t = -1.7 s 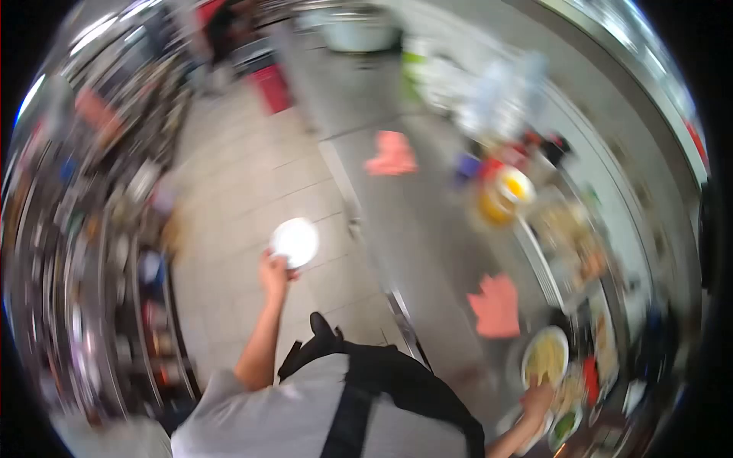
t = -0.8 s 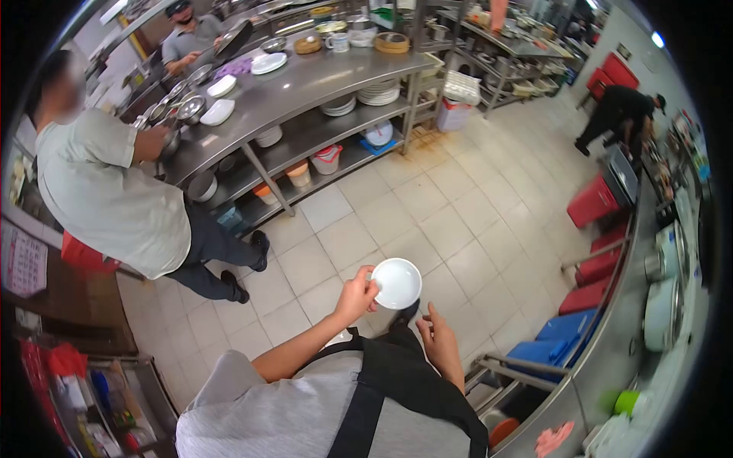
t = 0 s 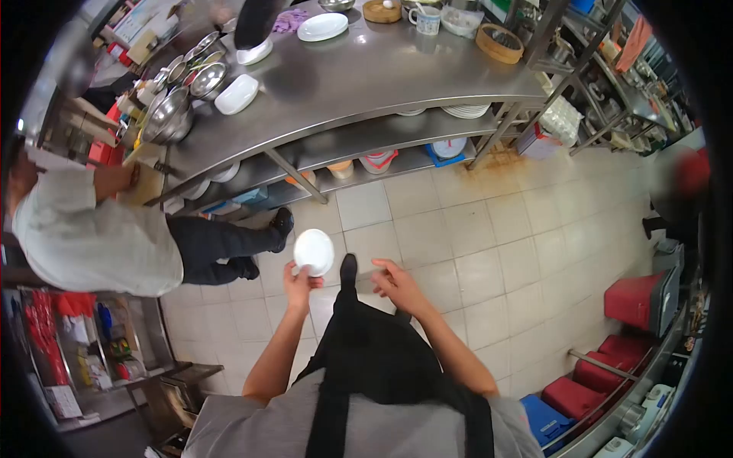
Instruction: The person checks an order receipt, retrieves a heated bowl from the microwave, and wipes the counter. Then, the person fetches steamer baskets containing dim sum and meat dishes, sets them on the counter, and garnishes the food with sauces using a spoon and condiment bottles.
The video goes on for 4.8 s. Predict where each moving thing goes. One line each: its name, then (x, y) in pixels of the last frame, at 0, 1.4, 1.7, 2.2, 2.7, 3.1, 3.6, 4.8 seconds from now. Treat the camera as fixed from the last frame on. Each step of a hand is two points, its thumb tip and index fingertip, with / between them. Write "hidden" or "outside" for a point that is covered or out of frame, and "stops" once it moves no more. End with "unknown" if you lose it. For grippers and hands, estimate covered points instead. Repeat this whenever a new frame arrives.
left hand: (305, 266)/(297, 260) (288, 267)/(288, 268) (284, 228)/(285, 228) (326, 240)/(322, 238) (341, 339)/(334, 335) (497, 403)/(495, 402) (463, 403)/(464, 400) outside
right hand: (377, 278)/(377, 263) (374, 266)/(373, 270) (356, 194)/(357, 193) (405, 152)/(407, 152) (425, 200)/(427, 197) (427, 264)/(433, 258) (369, 286)/(374, 283) (258, 441)/(262, 437)

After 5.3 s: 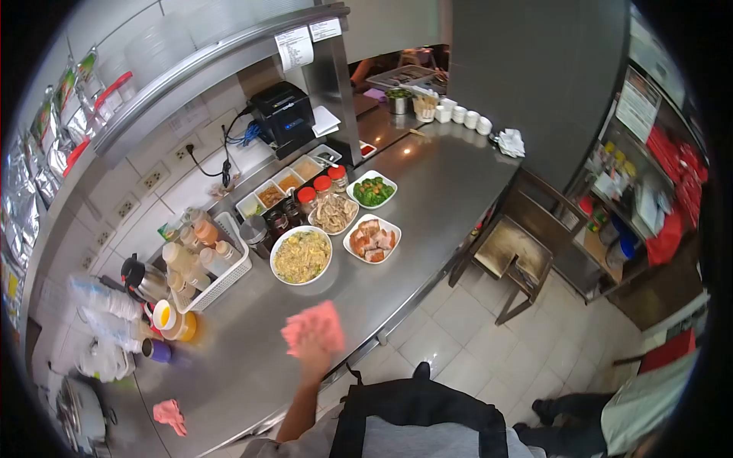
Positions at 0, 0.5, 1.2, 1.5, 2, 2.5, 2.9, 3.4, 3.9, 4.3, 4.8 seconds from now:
larger pink cloth: (315, 330) (273, 319) stops
long order receipt: (294, 48) (294, 48) (404, 150) (428, 217) (419, 219) stops
wooden clothespin: (418, 134) (418, 134) (418, 134) (418, 134) (418, 134) (417, 132) (417, 139) (431, 201) (429, 219) (428, 221) (424, 222)
left hand: (332, 339)/(328, 321) (264, 164)/(255, 153) (403, 168)/(398, 151) (428, 235)/(426, 219) (426, 231)/(419, 227) (424, 230)/(412, 223) stops
right hand: (459, 412)/(465, 411) (466, 259)/(463, 259) (447, 196)/(443, 198) (434, 179)/(430, 177) (410, 140)/(408, 129) (422, 142)/(421, 131) (417, 143)/(419, 137) (437, 199)/(434, 198) (434, 217)/(432, 216) (433, 219)/(431, 219) (428, 220)/(426, 221)

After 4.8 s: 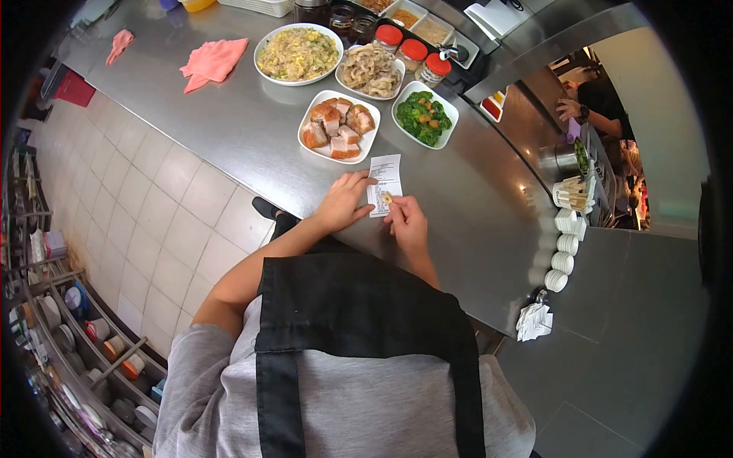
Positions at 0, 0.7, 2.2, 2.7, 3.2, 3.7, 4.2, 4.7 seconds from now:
wooden clothespin: (389, 200) hidden (425, 203) (384, 206) (412, 205) (388, 212) (388, 211) (403, 204)
right hand: (392, 206)/(391, 203) outside (428, 208)/(433, 207) (389, 210)/(395, 209) (415, 208)/(420, 208) (389, 216)/(396, 216) (392, 214)/(396, 214) (404, 207)/(410, 207)

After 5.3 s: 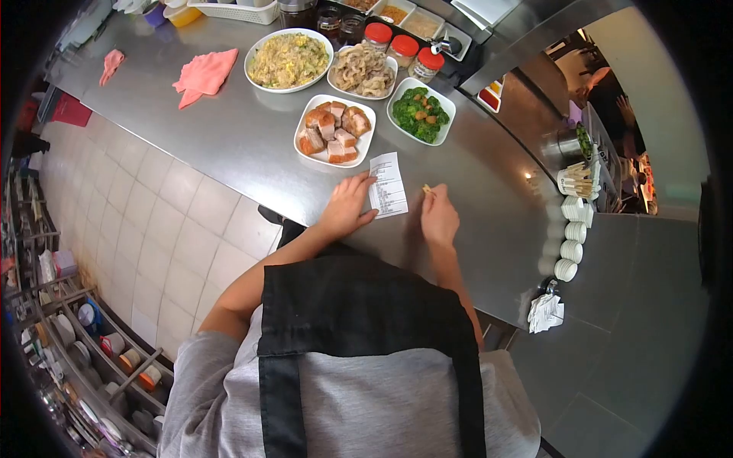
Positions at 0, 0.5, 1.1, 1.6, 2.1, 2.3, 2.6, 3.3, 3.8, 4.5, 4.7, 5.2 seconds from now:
long order receipt: (387, 184) (388, 184) (387, 186) (370, 167) hidden hidden hidden hidden hidden hidden hidden hidden
wooden clothespin: (427, 190) (418, 197) (418, 198) (418, 207) (417, 216) stops
left hand: (375, 212)/(374, 178) (373, 209)/(374, 179) (374, 214)/(375, 180) (345, 182)/(353, 160) (269, 210)/(270, 194) (263, 212)/(266, 199) (261, 207)/(268, 197) (282, 207)/(276, 181) (291, 217)/(280, 183) (287, 202)/(278, 184) (282, 202)/(276, 182) (253, 231)/(245, 209)
right hand: (428, 193)/(433, 195) (420, 199)/(426, 201) (419, 200)/(426, 201) (388, 176)/(385, 167) unknown

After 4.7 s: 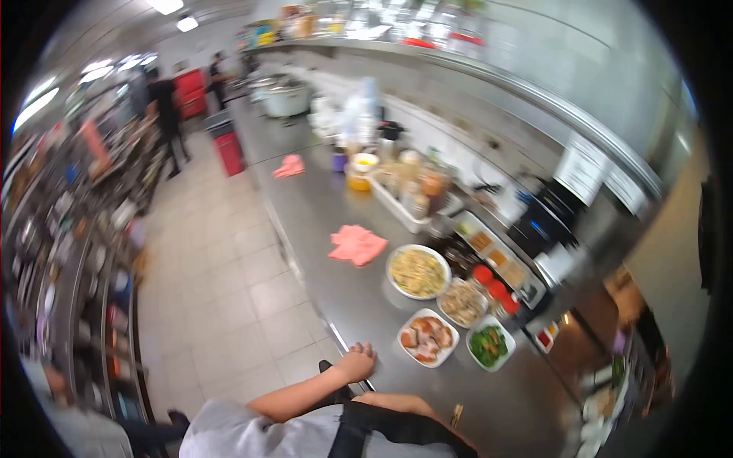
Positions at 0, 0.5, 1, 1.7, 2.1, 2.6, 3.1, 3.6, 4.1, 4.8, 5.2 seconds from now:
left hand: (369, 366)/(371, 351) (337, 372)/(344, 355) (257, 432)/(256, 431) (231, 401)/(232, 396) (233, 418)/(235, 415) (231, 416)/(231, 415) (236, 401)/(238, 399) (244, 377)/(247, 373) (264, 399)/(267, 394) (372, 345)/(373, 331) (391, 346)/(390, 331)
right hand: (353, 416)/(345, 419) (340, 401)/(331, 402) (330, 357)/(324, 332) (341, 349)/(329, 326) (333, 354)/(324, 327) (315, 339)/(319, 326) (341, 350)/(332, 327) (343, 351)/(333, 327) (347, 352)/(350, 338) (437, 364)/(438, 356) (432, 374)/(437, 363)

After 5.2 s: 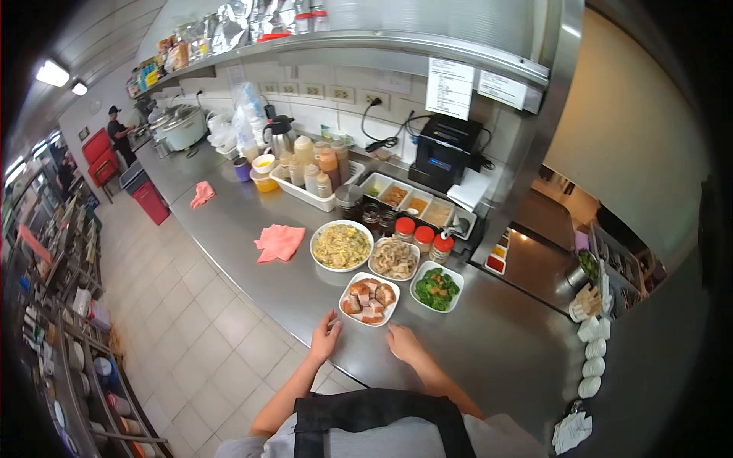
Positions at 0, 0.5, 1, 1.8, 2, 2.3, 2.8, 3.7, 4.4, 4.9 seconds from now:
small crumpled pink cloth: (203, 194) (203, 194) (203, 194) (203, 194) (203, 194) (203, 192) (173, 186) (150, 163) (156, 154) (156, 151)
left hand: (337, 323)/(332, 309) (279, 423)/(281, 421) (298, 428)/(297, 429) (183, 393)/(185, 393) (178, 369)/(179, 369) (151, 316)/(153, 319) (130, 281)/(131, 285) (119, 243)/(119, 247) (138, 141)/(138, 138) (151, 128)/(150, 129)
right hand: (388, 336)/(390, 324) (401, 371)/(399, 358) (346, 378)/(341, 361) (261, 334)/(266, 334) (185, 270)/(185, 271) (195, 189)/(202, 186) (168, 185)/(171, 177) (149, 164)/(149, 158) (152, 156)/(154, 148) (151, 155)/(154, 146)

